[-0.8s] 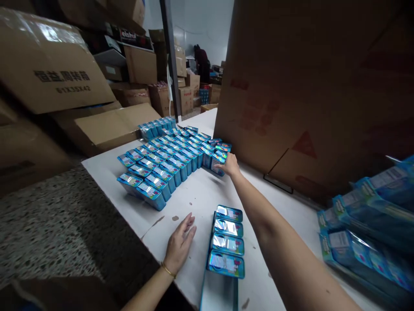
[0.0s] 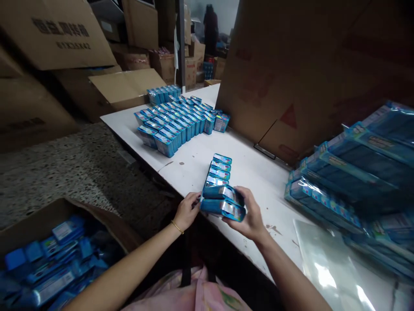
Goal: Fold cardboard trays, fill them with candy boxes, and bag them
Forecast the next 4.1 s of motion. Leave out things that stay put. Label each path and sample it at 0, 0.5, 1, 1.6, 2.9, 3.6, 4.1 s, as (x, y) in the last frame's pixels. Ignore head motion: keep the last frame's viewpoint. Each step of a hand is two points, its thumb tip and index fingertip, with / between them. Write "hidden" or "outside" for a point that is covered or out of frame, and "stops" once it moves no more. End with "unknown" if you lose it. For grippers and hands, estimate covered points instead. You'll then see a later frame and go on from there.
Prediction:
blue cardboard tray: (212, 207) (212, 201) (222, 203) stops
pair of blue candy boxes: (223, 202) (209, 197) (215, 195) stops
clear plastic bag: (327, 263) (327, 263) (327, 263) (323, 257) (231, 186) (233, 188) (228, 194)
left hand: (201, 203)/(204, 194) (199, 204)/(204, 190) (202, 182)/(199, 171) (220, 189)/(216, 171) (219, 197)/(216, 189) (217, 204)/(214, 194) (213, 195)/(206, 196)
right hand: (227, 218)/(236, 189) (213, 214)/(213, 187) (222, 217)/(229, 189) (342, 283)/(340, 286) (227, 198)/(233, 205) (225, 205)/(227, 208) (228, 203)/(232, 213)

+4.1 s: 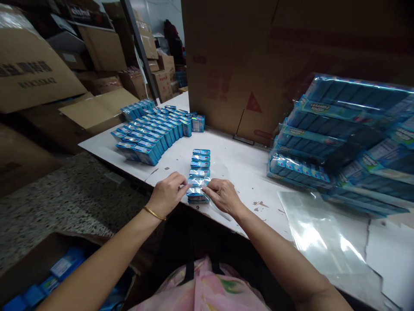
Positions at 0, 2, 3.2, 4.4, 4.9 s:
clear plastic bag: (212, 184) (214, 155) (213, 150) (209, 166) (212, 184)
right hand: (204, 187)/(211, 196) (224, 176)/(228, 172) (225, 171)/(221, 167) (225, 184)/(226, 188) (227, 214)/(226, 220)

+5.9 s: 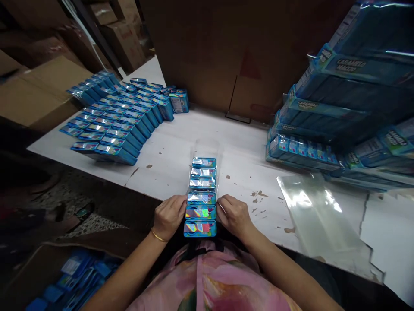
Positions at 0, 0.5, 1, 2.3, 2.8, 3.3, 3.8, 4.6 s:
blue cardboard tray: (202, 200) (202, 198) (208, 202) (197, 191) (186, 203) (186, 203) (186, 203) (180, 201)
bunch of four blue candy boxes: (202, 181) (202, 179) (206, 182) (198, 167) (193, 169) (193, 169) (193, 169) (193, 173)
pair of blue candy boxes: (201, 221) (203, 217) (209, 221) (203, 191) (187, 197) (187, 197) (187, 197) (169, 191)
clear plastic bag: (204, 180) (202, 178) (204, 188) (196, 181) (192, 192) (192, 192) (185, 188) (177, 192)
left hand: (184, 204)/(186, 201) (196, 210)/(193, 192) (191, 214)/(189, 199) (193, 210)/(198, 207) (189, 204)/(186, 196) (175, 204)/(174, 206) (176, 204)/(174, 207) (147, 196)/(150, 196)
right hand: (219, 205)/(219, 208) (220, 204)/(221, 208) (223, 220)/(219, 207) (207, 209)/(203, 202) (218, 202)/(221, 191) (204, 228)/(204, 226) (192, 223)/(187, 215) (212, 152)/(216, 153)

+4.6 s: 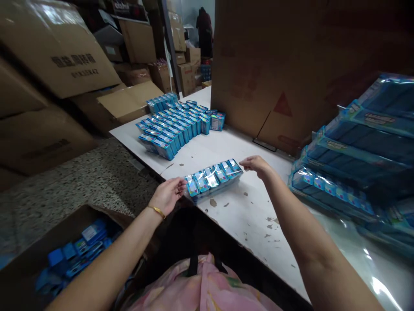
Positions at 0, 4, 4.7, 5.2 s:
blue cardboard tray: (215, 186) (159, 99) stops
bunch of four blue candy boxes: (223, 174) (163, 90) stops
pair of blue candy boxes: (197, 185) (146, 92) stops
clear plastic bag: (214, 179) (157, 92) stops
white and blue folding cardboard tray: hidden (295, 278) (243, 218) (246, 225)
left hand: (185, 180)/(185, 182) (211, 247)/(206, 214) (221, 219)/(222, 219) (222, 221)/(218, 223)
right hand: (239, 163)/(242, 165) (251, 277)/(244, 262) (231, 246)/(225, 234) (251, 249)/(246, 239)

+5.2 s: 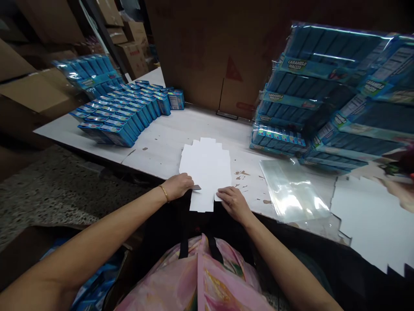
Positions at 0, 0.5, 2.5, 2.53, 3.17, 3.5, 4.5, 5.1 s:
white and blue folding cardboard tray: (206, 171) (201, 167) (199, 161) (199, 161) (198, 176) (195, 202) (193, 204) (192, 205)
left hand: (194, 185)/(191, 189) (199, 187)/(198, 192) (204, 192)/(204, 190) (203, 193)/(202, 191) (190, 150)/(189, 147) (188, 171)/(194, 172) (192, 172)/(188, 169) (189, 174)/(186, 169)
right hand: (224, 200)/(218, 194) (206, 186)/(207, 189) (212, 190)/(203, 182) (213, 188)/(206, 179) (211, 151)/(210, 145) (207, 170)/(197, 162) (197, 174)/(203, 167) (197, 163)/(200, 170)

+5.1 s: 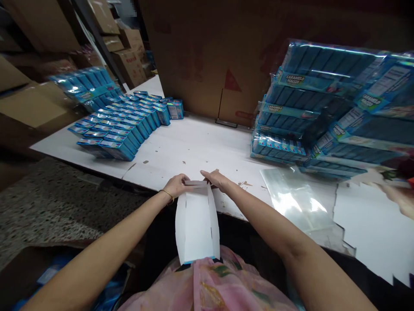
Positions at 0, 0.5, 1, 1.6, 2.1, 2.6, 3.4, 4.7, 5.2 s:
white and blue folding cardboard tray: (197, 222) (197, 224) (205, 177) (207, 177) (206, 181) (202, 171) (209, 172) (171, 173) (163, 173)
left hand: (192, 189)/(190, 184) (186, 193)/(187, 183) (200, 206)/(201, 189) (196, 190)/(196, 189) (211, 201)/(213, 195) (187, 172)/(187, 164) (204, 178)/(201, 176) (155, 175)/(158, 175) (149, 180)/(153, 167)
right hand: (200, 178)/(203, 183) (190, 192)/(188, 191) (230, 178)/(232, 178) (216, 191)/(215, 189) (223, 172)/(216, 173) (189, 201)/(191, 180) (216, 183)/(212, 178) (181, 139)/(180, 130) (173, 116)/(172, 104)

